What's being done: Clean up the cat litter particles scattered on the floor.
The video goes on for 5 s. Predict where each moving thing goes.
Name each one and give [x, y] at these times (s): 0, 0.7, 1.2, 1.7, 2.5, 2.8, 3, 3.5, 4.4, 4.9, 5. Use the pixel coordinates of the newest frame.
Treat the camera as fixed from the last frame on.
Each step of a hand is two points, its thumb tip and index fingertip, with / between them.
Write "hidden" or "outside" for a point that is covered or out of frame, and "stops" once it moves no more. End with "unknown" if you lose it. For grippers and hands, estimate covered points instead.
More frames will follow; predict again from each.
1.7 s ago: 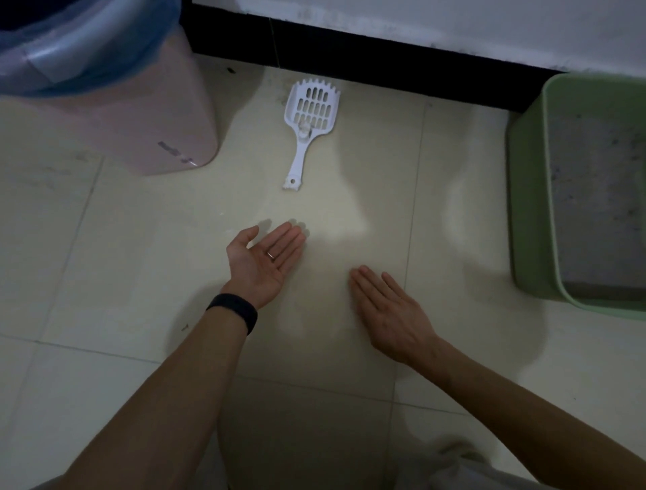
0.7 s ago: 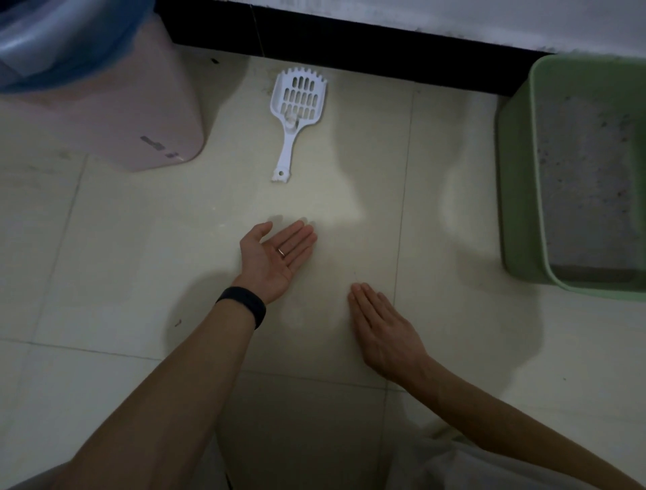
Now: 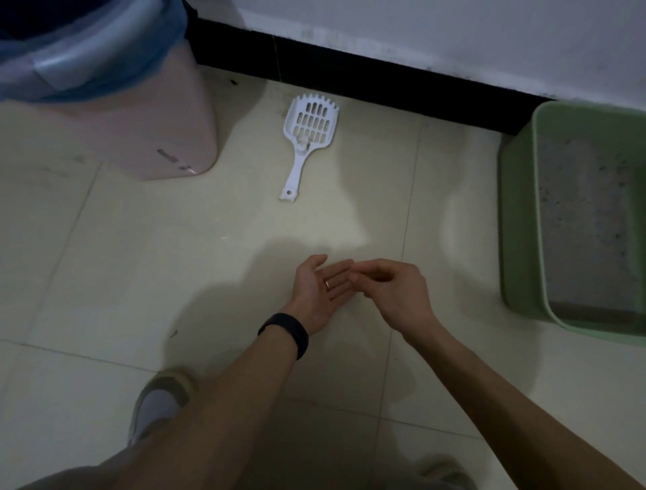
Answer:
left hand: [327, 259]/[353, 267] [291, 248]/[317, 251] [288, 247]/[315, 249] [290, 246]/[316, 249] [321, 260]/[348, 265] [312, 258]/[339, 263] [294, 251]/[321, 255] [290, 252]/[316, 256] [296, 254]/[323, 259] [309, 263]/[335, 269] [311, 264]/[337, 271]
right hand: [351, 276]/[350, 265] [379, 290]/[371, 267] [364, 325]/[360, 297] [372, 324]/[367, 308] [347, 274]/[340, 265] [377, 273]/[372, 270] [391, 309]/[389, 289] [360, 332]/[367, 311] [358, 320]/[359, 318] [361, 275]/[361, 281] [344, 278]/[343, 277]

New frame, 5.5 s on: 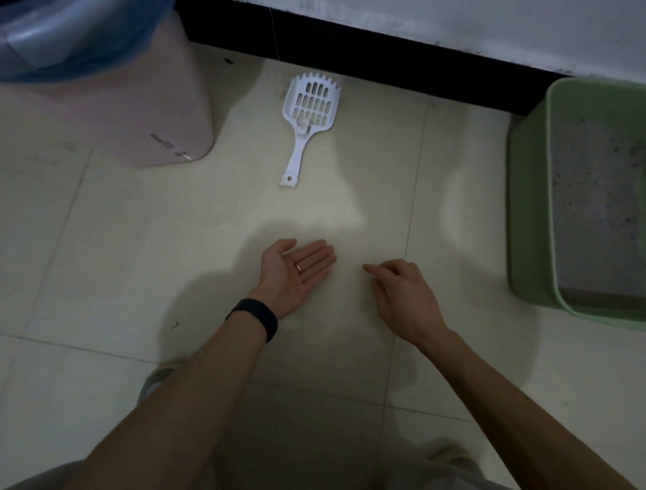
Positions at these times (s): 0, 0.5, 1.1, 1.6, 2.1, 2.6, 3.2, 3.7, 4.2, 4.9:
left hand: [299, 244]/[327, 248] [286, 240]/[312, 242] [289, 242]/[316, 245] [318, 255]/[345, 261] [294, 242]/[321, 245] [255, 235]/[281, 234] [254, 233]/[282, 231] [273, 237]/[299, 237] [276, 239]/[303, 239] [298, 245]/[325, 247]
right hand: [376, 281]/[368, 265] [358, 311]/[356, 291] [365, 305]/[367, 304] [367, 251]/[364, 255] [384, 278]/[382, 264] [335, 284]/[332, 256] [332, 273]/[333, 242] [374, 327]/[379, 290] [360, 339]/[366, 310] [376, 366]/[362, 334]

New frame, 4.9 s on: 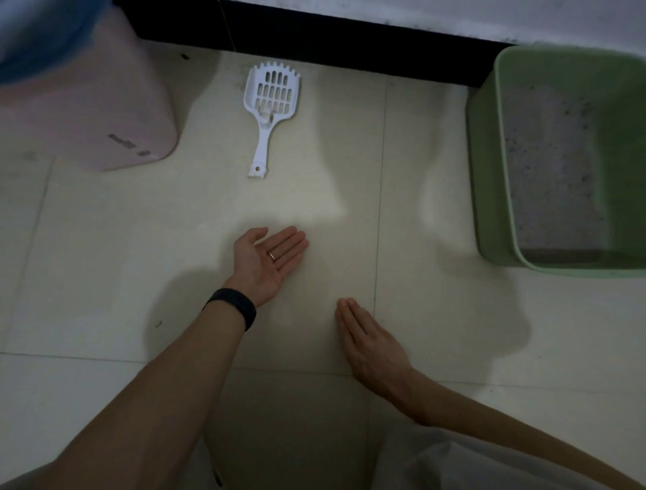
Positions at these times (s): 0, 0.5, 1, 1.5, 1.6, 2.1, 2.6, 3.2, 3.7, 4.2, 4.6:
left hand: [271, 232]/[298, 232] [294, 244]/[320, 247] [325, 248]/[351, 254] [330, 237]/[358, 232] [325, 235]/[353, 231] [250, 227]/[276, 220] [253, 228]/[279, 222] [251, 233]/[279, 227] [285, 241]/[314, 240] [244, 234]/[272, 231] [243, 235]/[271, 230]
right hand: [358, 340]/[343, 312] [357, 296]/[350, 304] [359, 257]/[361, 252] [361, 236]/[363, 227] [368, 226]/[365, 220] [367, 323]/[361, 303] [343, 319]/[341, 307] [329, 295]/[338, 301] [319, 242]/[315, 235] [326, 248]/[327, 243] [328, 242]/[337, 247]

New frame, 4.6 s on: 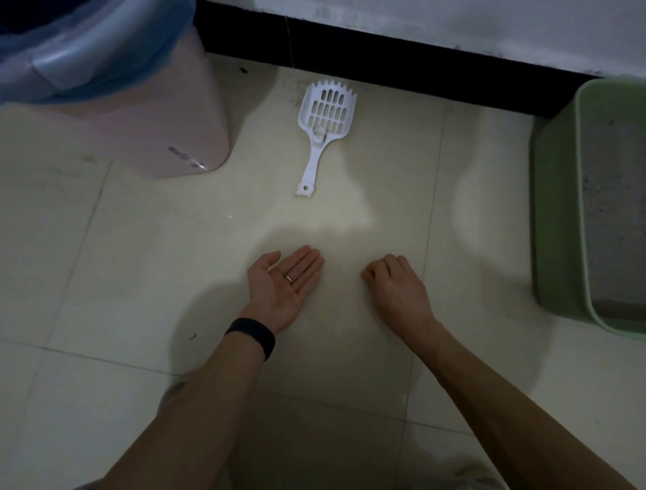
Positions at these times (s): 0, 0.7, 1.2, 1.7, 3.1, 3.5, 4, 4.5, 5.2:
left hand: [286, 256]/[313, 252] [288, 255]/[315, 252] [296, 256]/[322, 255] [343, 269]/[369, 271] [330, 265]/[358, 267] [298, 252]/[324, 251] [302, 257]/[329, 256] [299, 254]/[328, 257] [242, 196]/[271, 210]
right hand: [372, 270]/[379, 276] [389, 257]/[386, 256] [407, 259]/[394, 261] [374, 288]/[368, 280] [387, 259]/[384, 255] [409, 284]/[408, 279] [403, 283]/[405, 288] [351, 254]/[348, 246] [307, 262]/[305, 255]

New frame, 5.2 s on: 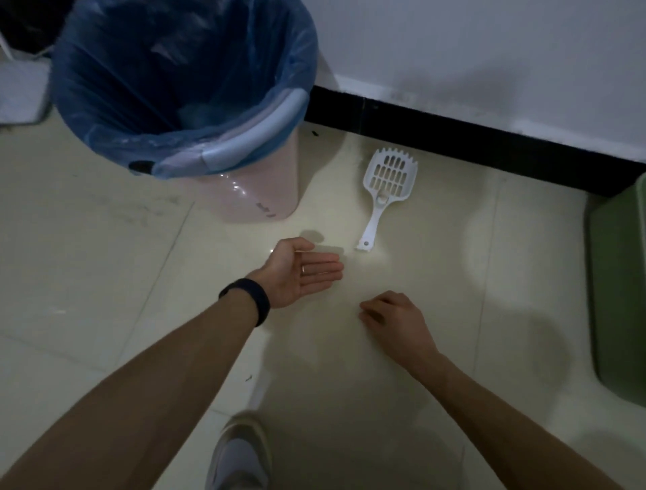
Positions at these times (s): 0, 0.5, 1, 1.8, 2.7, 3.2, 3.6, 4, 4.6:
left hand: [315, 251]/[337, 264] [308, 265]/[331, 276] [323, 274]/[348, 289] [280, 266]/[305, 274] [312, 273]/[335, 289] [305, 274]/[326, 285] [311, 274]/[333, 287] [317, 281]/[339, 298] [304, 279]/[326, 293]
right hand: [364, 315]/[362, 308] [362, 318]/[365, 319] [349, 289]/[343, 287] [344, 292]/[344, 290] [346, 290]/[336, 277] [383, 317]/[381, 309] [384, 321]/[386, 321] [363, 314]/[365, 317] [352, 363]/[350, 352]

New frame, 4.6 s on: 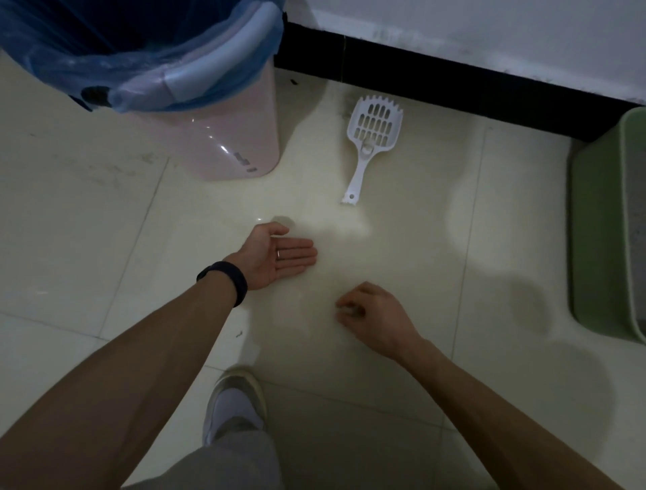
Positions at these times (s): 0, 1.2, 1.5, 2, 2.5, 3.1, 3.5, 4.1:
left hand: [290, 233]/[313, 247] [318, 239]/[341, 257] [322, 229]/[346, 248] outside [168, 45]/[187, 60] [171, 52]/[174, 31] [151, 8]/[155, 19] [169, 66]/[156, 78]
right hand: [340, 313]/[339, 304] [344, 257]/[339, 250] [365, 253]/[364, 242] [426, 84]/[410, 79] outside outside/[213, 2] outside/[219, 18] outside

